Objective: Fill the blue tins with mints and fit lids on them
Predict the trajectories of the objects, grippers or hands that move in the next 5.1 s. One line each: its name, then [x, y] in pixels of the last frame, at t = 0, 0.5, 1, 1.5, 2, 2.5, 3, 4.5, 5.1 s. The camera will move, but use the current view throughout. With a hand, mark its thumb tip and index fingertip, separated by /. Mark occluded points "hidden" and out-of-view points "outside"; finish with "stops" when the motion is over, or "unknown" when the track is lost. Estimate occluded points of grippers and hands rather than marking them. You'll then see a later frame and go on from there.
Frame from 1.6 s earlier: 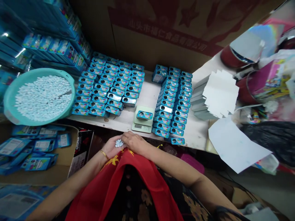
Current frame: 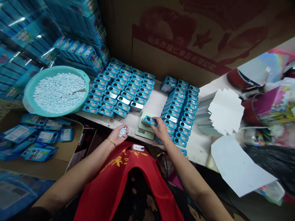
handful of white mints: [123, 132] [112, 135] [111, 135] [106, 134] [107, 137] [115, 135] [116, 137] [127, 138] [132, 135]
blue mint tin: [151, 121] [151, 122] [151, 122] [133, 110] stops
blue mint tin: [169, 83] [169, 83] [169, 83] [169, 83] [167, 84] [153, 112] [152, 124] stops
left hand: [126, 125]/[127, 126] [114, 129]/[116, 128] [113, 129]/[116, 128] [108, 129]/[111, 127] [109, 131]/[111, 129] [118, 129]/[119, 128] [119, 131]/[121, 130] [128, 132]/[132, 130] [136, 128]/[138, 126]
right hand: [151, 125]/[152, 118] [175, 119]/[177, 113] [153, 127]/[156, 116] [135, 116]/[134, 109] [169, 85]/[168, 84] [156, 113]/[154, 114] [158, 125]/[156, 122] [143, 134]/[140, 129] [137, 135]/[134, 131]

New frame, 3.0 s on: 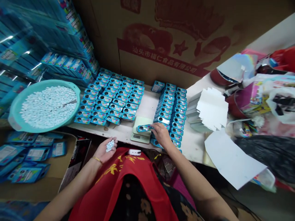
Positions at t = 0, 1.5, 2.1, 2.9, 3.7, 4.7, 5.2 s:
handful of white mints: [110, 145] [121, 145] [126, 141] [122, 138] [116, 143] [110, 144] [104, 144]
blue mint tin: [144, 128] [144, 128] [144, 128] [144, 128] [144, 128] [144, 129] [110, 129]
left hand: [113, 139]/[115, 138] [122, 139]/[126, 136] [130, 134]/[131, 132] [123, 132]/[126, 130] [118, 138]/[119, 136] [111, 139]/[113, 136] [106, 138]/[107, 135]
right hand: [150, 129]/[148, 125] [136, 140]/[133, 134] [131, 141]/[128, 138] [146, 128]/[141, 127] [154, 126]/[151, 125] [147, 132]/[146, 122] [114, 134]/[114, 128]

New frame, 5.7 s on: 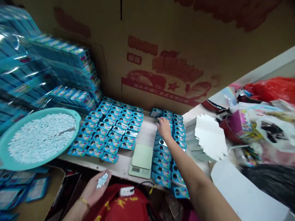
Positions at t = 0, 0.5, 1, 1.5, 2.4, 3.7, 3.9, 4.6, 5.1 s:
handful of white mints: [102, 180] [105, 196] [122, 184] [107, 196] [129, 205] [121, 187] [114, 196] [123, 201] [109, 201]
blue mint tin: [156, 112] [154, 119] [145, 159] [147, 161] [147, 161] [147, 161] [147, 161] [147, 162] [125, 155]
left hand: [105, 173]/[107, 169] [106, 186]/[107, 181] [122, 177]/[126, 173] [109, 188]/[114, 182] [131, 193]/[135, 191] [124, 179]/[128, 173] [117, 186]/[121, 181] [128, 188]/[130, 191] [112, 187]/[114, 189]
right hand: [157, 124]/[157, 119] [156, 122]/[156, 117] [146, 169]/[143, 160] [148, 213]/[144, 210] [140, 200]/[137, 191] [148, 163]/[145, 161] [158, 164]/[155, 162] [142, 182]/[140, 169] [125, 161]/[124, 152]

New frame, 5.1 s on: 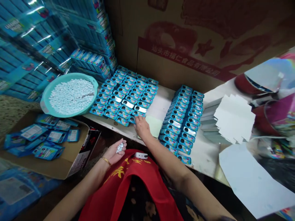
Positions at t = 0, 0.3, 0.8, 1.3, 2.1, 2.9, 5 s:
handful of white mints: [120, 148] [120, 146] [125, 147] [122, 149] [132, 147] [133, 145] [126, 143]
blue mint tin: hidden [165, 139] [161, 144] [153, 129] [164, 88] stops
left hand: [123, 140]/[124, 142] [123, 140]/[125, 141] [128, 140]/[130, 141] [124, 142]/[126, 142] [133, 141]/[136, 140] [136, 140]/[139, 139] [130, 137]/[130, 139]
right hand: [135, 124]/[134, 117] [158, 140]/[158, 137] [164, 148]/[163, 148] [160, 133]/[160, 129] [140, 148]/[137, 140] [152, 134]/[149, 132] [181, 144]/[178, 138]

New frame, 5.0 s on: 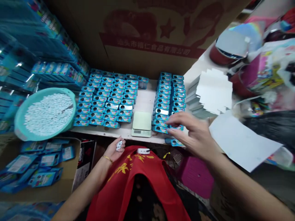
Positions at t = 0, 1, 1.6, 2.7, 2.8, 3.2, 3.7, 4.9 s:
handful of white mints: [119, 145] [120, 147] [123, 154] [123, 151] [123, 151] [123, 150] [127, 146] [128, 149]
blue mint tin: [160, 130] [142, 124] stops
left hand: [122, 138]/[122, 140] [122, 141]/[124, 139] [126, 146]/[127, 147] [125, 144]/[129, 141] [125, 145]/[129, 141] [125, 145]/[129, 140] [128, 137]/[133, 136] [129, 140]/[134, 140]
right hand: [167, 132]/[163, 127] [138, 132]/[137, 130] [128, 153]/[126, 152] [157, 123]/[154, 121] [159, 123]/[157, 121] [151, 126]/[150, 121] [132, 147]/[128, 142] [134, 150]/[130, 148]

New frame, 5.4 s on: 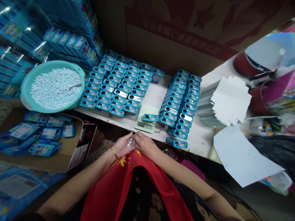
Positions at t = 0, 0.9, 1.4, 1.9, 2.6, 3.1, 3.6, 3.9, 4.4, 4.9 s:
handful of white mints: [130, 142] [127, 138] [115, 137] [110, 139] [118, 134] [124, 136] [128, 141] [129, 135] [130, 124] [132, 121]
blue mint tin: [150, 118] [150, 118] [149, 118] [157, 78] stops
blue mint tin: [167, 122] [167, 122] [167, 122] [167, 122] [164, 121] [150, 117] stops
left hand: [134, 133]/[136, 137] [129, 131]/[134, 130] [116, 131]/[120, 129] [111, 132]/[113, 129] [120, 128]/[124, 126] [124, 129]/[128, 128] [127, 138]/[131, 134] [135, 141]/[137, 136] [135, 126]/[136, 122] [134, 119]/[136, 118]
right hand: [135, 143]/[132, 141] [156, 117]/[154, 116] [153, 123]/[151, 113] [160, 83]/[160, 76] [166, 125]/[164, 125] [129, 135]/[129, 129] [130, 140]/[128, 141] [137, 142]/[131, 139] [161, 123]/[160, 117] [153, 121]/[154, 113]

